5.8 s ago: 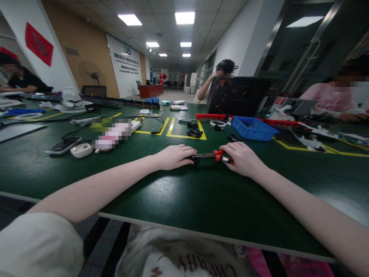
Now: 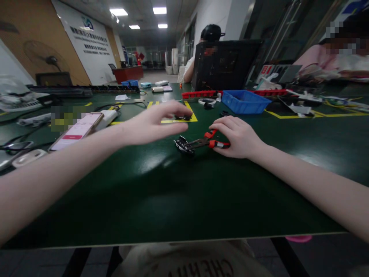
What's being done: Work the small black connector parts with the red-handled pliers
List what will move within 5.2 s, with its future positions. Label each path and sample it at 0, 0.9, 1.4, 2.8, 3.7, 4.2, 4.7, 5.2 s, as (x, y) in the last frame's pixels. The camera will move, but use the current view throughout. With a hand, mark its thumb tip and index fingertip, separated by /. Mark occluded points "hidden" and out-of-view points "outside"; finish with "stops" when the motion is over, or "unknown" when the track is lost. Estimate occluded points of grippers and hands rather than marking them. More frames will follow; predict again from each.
small black connector part: (184, 146) (176, 153) (181, 155) (179, 155) (180, 152) stops
right hand: (212, 143)/(207, 129) (209, 151)/(208, 131) (209, 150)/(207, 131) (211, 151)/(212, 137) (210, 152)/(211, 141) (210, 150)/(210, 138) stops

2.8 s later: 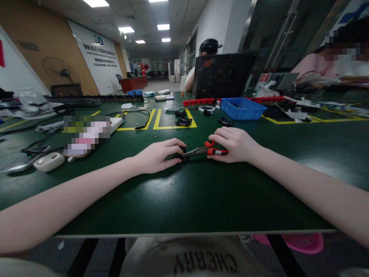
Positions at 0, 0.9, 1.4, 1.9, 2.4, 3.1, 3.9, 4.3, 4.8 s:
small black connector part: (179, 158) (180, 155) (179, 156) (180, 155) (178, 155) (175, 152) stops
left hand: (180, 161)/(183, 157) (179, 158)/(188, 153) (179, 159)/(187, 154) (180, 158)/(189, 150) (181, 159)/(184, 154) (179, 155)/(185, 150) stops

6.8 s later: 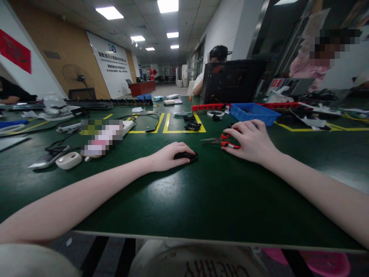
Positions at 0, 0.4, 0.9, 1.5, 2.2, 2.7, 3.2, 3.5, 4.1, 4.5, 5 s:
red-handled needle-nose pliers: (222, 141) (222, 142) (221, 142) (222, 145) (221, 142) (215, 150) (215, 151) (216, 152) stops
left hand: (189, 161)/(197, 155) (189, 160)/(197, 155) (189, 161)/(197, 155) (190, 161)/(197, 155) (187, 152)/(191, 151) (189, 156)/(192, 154) stops
right hand: (223, 146)/(224, 132) (223, 146)/(223, 139) (223, 152)/(223, 134) (231, 153)/(230, 144) (227, 149)/(229, 136) (223, 157)/(219, 142) (223, 159)/(221, 145) (224, 159)/(223, 145) stops

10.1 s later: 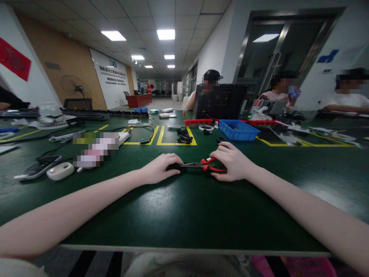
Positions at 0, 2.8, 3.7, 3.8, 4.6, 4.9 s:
red-handled needle-nose pliers: (205, 165) (203, 160) (202, 164) (202, 164) (194, 155) (195, 156)
small black connector part: (176, 167) (181, 166) (182, 164) (182, 164) (174, 155) (175, 156)
left hand: (179, 171)/(185, 166) (181, 169)/(184, 164) (180, 166)/(187, 160) (180, 166)/(186, 160) (177, 157)/(182, 152) (178, 160)/(182, 153)
right hand: (212, 172)/(210, 159) (92, 211)/(86, 225) (203, 168)/(200, 160) (203, 168)/(201, 160) (196, 158)/(196, 156) (196, 159)/(197, 156)

